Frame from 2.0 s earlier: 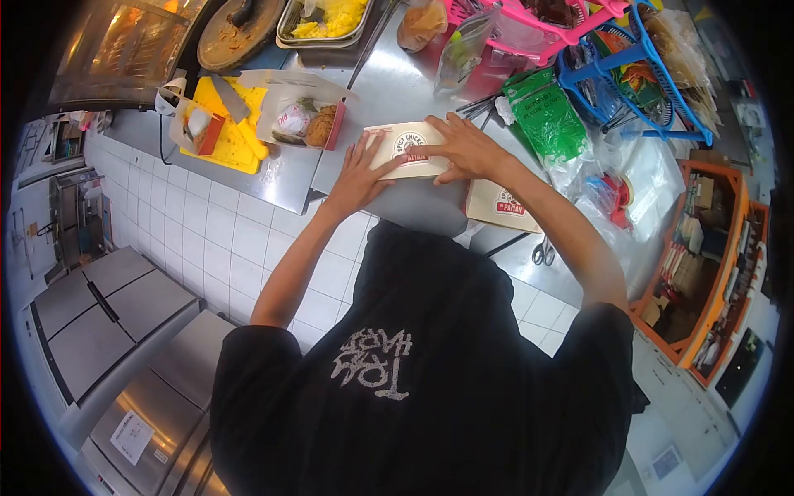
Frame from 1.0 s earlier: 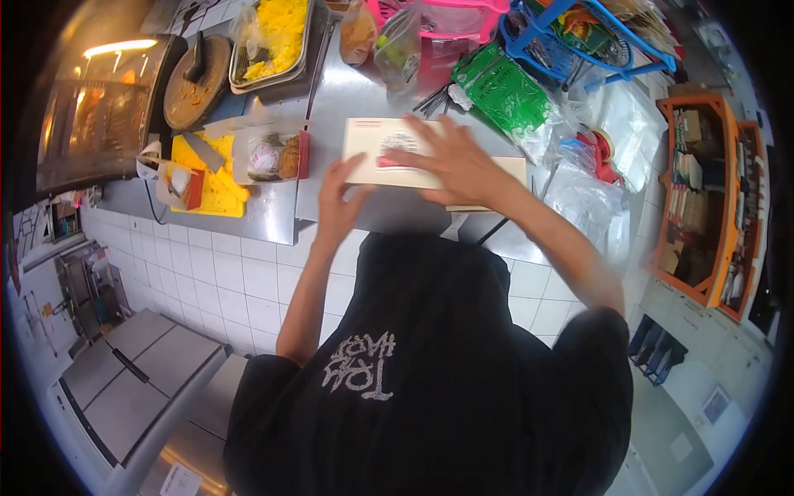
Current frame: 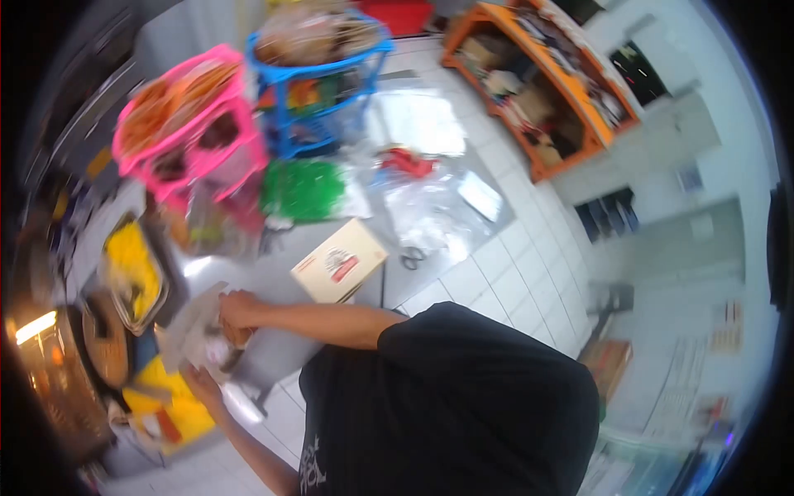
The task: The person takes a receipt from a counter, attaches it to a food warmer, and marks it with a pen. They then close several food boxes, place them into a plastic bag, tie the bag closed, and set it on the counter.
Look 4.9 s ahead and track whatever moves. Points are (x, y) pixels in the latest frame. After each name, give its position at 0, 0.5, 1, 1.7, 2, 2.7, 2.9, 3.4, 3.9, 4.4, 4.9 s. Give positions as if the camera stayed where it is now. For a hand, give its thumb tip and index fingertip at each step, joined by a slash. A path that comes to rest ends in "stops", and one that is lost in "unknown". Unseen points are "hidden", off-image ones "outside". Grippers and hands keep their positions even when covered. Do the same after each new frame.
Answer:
cream and red food box: (211, 332) (242, 315) (241, 309) (240, 312) (239, 310) (240, 320) (242, 320) (244, 321) (242, 323) (241, 307) (347, 263)
left hand: (199, 361)/(189, 356) (222, 356)/(206, 357) (190, 319)/(191, 314) (235, 348)/(214, 331) (218, 344)/(204, 335) (224, 355)/(208, 341) (209, 357)/(204, 343) (247, 346)/(209, 326) (255, 358)/(239, 332) (253, 332)/(218, 320) (343, 307)/(324, 278)
right hand: (225, 313)/(228, 304) (246, 268)/(256, 237) (221, 270)/(219, 267) (258, 283)/(229, 280) (245, 296)/(227, 282) (247, 292)/(238, 293) (245, 291)/(238, 293) (265, 312)/(229, 306) (274, 321)/(236, 313) (280, 299)/(239, 291) (395, 261)/(387, 234)

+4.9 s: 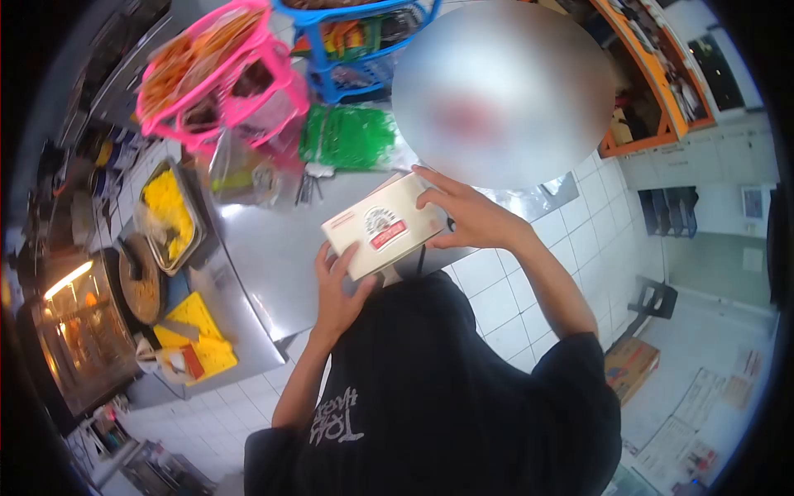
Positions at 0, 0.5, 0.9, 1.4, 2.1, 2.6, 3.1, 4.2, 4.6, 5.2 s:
clear plastic bag: hidden hidden hidden hidden hidden (490, 76) (492, 69) (486, 63) (489, 61) (505, 57)
pack of clear plastic bags: (477, 64) (477, 64) (477, 64) (477, 55) (476, 40) (469, 53) stops
left hand: (371, 275)/(354, 242) (355, 240)/(330, 217) (412, 182)/(387, 157) (506, 67)/(498, 34) (473, 1)/outside (500, 77)/(504, 53) (496, 80)/(503, 73) (495, 94)/(496, 72) (495, 95)/(493, 70) (496, 90)/(491, 63)
right hand: (432, 234)/(426, 204) (518, 119)/(517, 97) (510, 101)/(500, 86) (512, 43)/(502, 33) (514, 96)/(512, 88) (504, 93)/(506, 93) (513, 88)/(514, 82) (508, 83)/(509, 80) (507, 77)/(508, 75) (529, 68)/(529, 70)

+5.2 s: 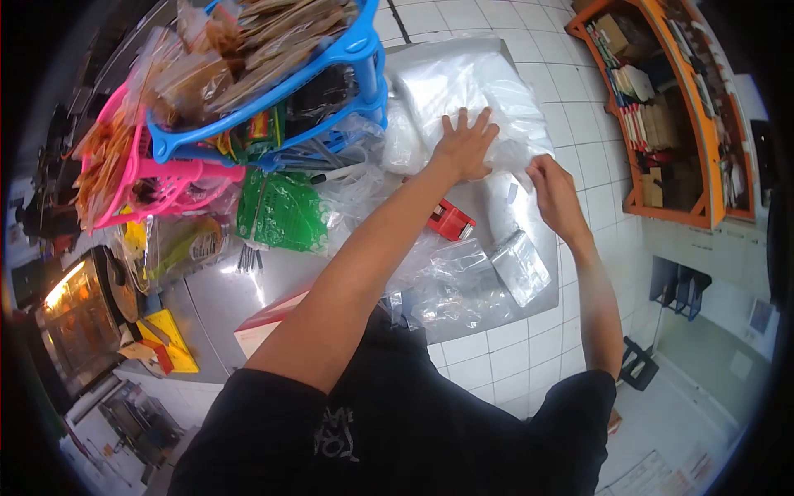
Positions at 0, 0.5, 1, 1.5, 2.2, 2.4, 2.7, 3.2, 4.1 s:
cream and red food box: (267, 325) (267, 325) (267, 325) (267, 325) (267, 325) (267, 325) (267, 325) (267, 325) (259, 352)
clear plastic bag: (502, 136) (553, 273) (368, 478) (148, 462) (207, 448) (195, 451) (194, 446) (189, 431) (224, 369)
left hand: (487, 167)/(491, 126) (495, 191)/(514, 158) (297, 419)/(298, 447) (142, 460)/(111, 433) (199, 438)/(191, 434) (197, 445)/(197, 441) (197, 452)/(204, 450) (184, 452)/(197, 465) (190, 373)/(190, 372)
right hand: (532, 164)/(533, 165) (641, 442)/(636, 423) outside (125, 460)/(117, 462) (186, 440)/(184, 436) (166, 449)/(162, 450) (206, 463)/(202, 455) (199, 384)/(203, 386) (286, 374)/(230, 350)

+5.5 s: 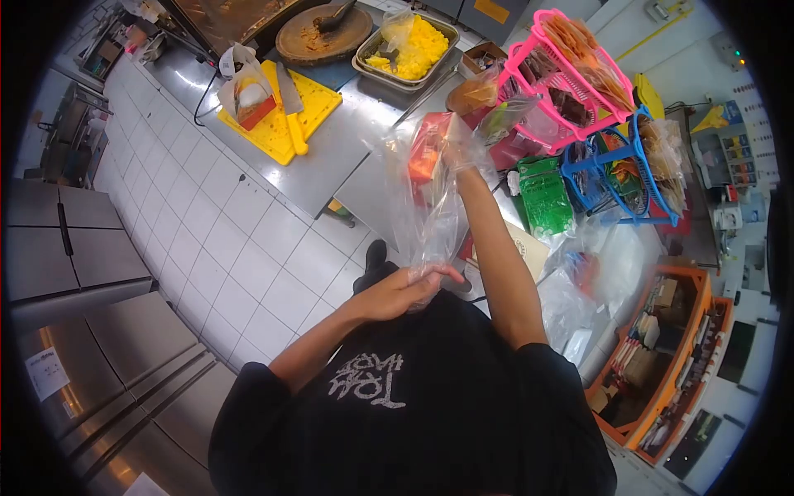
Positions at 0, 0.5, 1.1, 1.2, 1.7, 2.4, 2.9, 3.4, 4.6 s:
cream and red food box: (519, 250) (519, 250) (496, 246) (497, 245) (452, 199) (399, 196) (388, 181) (392, 169) (415, 175)
cream and red food box: (437, 149) (443, 174) (458, 161) (458, 161) (458, 161) (458, 161) (458, 161) (458, 161) (455, 178)
clear plastic bag: (426, 198) (413, 205) (390, 199) (392, 198) (411, 181) (393, 203) (414, 196) (417, 165) (441, 168)
left hand: (435, 270)/(455, 281) (372, 260)/(385, 260) (354, 203)/(354, 180) (371, 200)/(365, 171) (445, 230)/(428, 175) (342, 211)/(349, 196) (365, 180)/(382, 172) (393, 147)/(402, 118) (394, 144)/(406, 122)
right hand: (432, 133)/(439, 136) (418, 160)/(461, 140) (506, 279)/(503, 221) (504, 276)/(504, 219) (446, 232)/(441, 165) (378, 197)/(407, 168) (397, 184)/(402, 167) (354, 184)/(346, 175) (434, 181)/(422, 141)

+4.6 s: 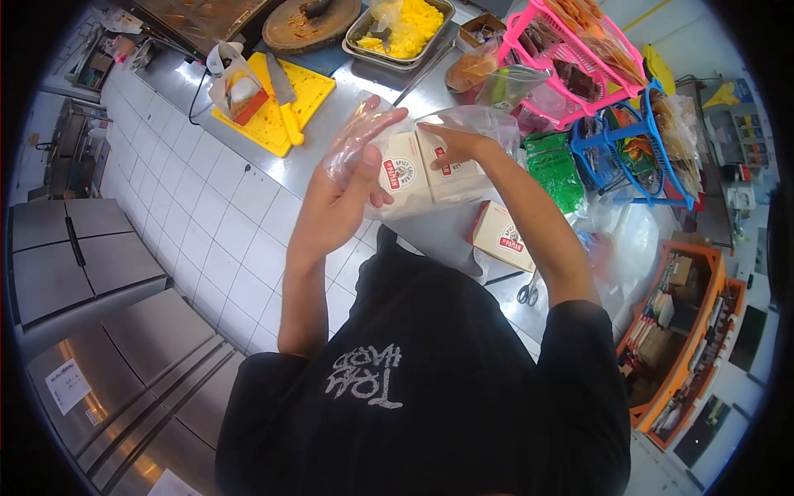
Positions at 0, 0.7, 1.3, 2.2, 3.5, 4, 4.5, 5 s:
cream and red food box: (399, 171) (400, 174) (396, 172) (377, 149) stops
cream and red food box: (452, 165) (445, 161) (438, 145) (462, 159) stops
cream and red food box: (505, 236) (500, 232) (475, 185) (422, 165) stops
clear plastic bag: (428, 161) (420, 175) (402, 196) (415, 188) (424, 178) (419, 161) (416, 170) (421, 183)
white paper receipt: (481, 264) (481, 264) (481, 264) (481, 264) (408, 174) (415, 147) (425, 170) (427, 176)
left hand: (371, 140)/(388, 112) (352, 172)/(364, 149) (357, 195)/(383, 142) (337, 183)/(353, 141) (394, 148)/(386, 107) (401, 132)/(404, 119) (411, 153)/(413, 136) (425, 183)/(411, 148)
right hand: (435, 163)/(421, 122) (498, 261)/(494, 209) (506, 232)/(470, 137) (523, 203)/(518, 232) (404, 173)/(394, 168) (399, 121)/(405, 94) (431, 169)/(437, 173) (444, 227)/(471, 211)

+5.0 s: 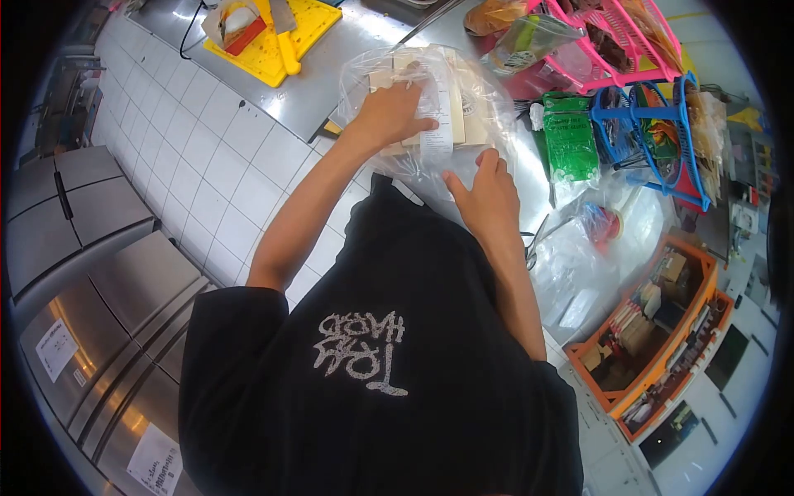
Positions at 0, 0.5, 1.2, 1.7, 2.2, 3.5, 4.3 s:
white paper receipt: (435, 114) (435, 115) (433, 116) (424, 84) (433, 88) stops
pack of green and white plastic bags: (571, 140) (571, 140) (571, 140) (571, 140) (570, 144) (588, 160) (591, 171)
left hand: (432, 121)/(420, 83) (424, 141)/(430, 80) (425, 141)/(430, 78) (410, 134)/(423, 85) (364, 47)/(331, 57) (551, 189)/(567, 179) (560, 220)/(572, 212)
right hand: (450, 171)/(481, 158) (449, 157)/(470, 131) (504, 170)/(499, 153) (539, 187)/(542, 174) (561, 191)/(565, 191) (608, 242)/(604, 239) (600, 231)/(595, 229)

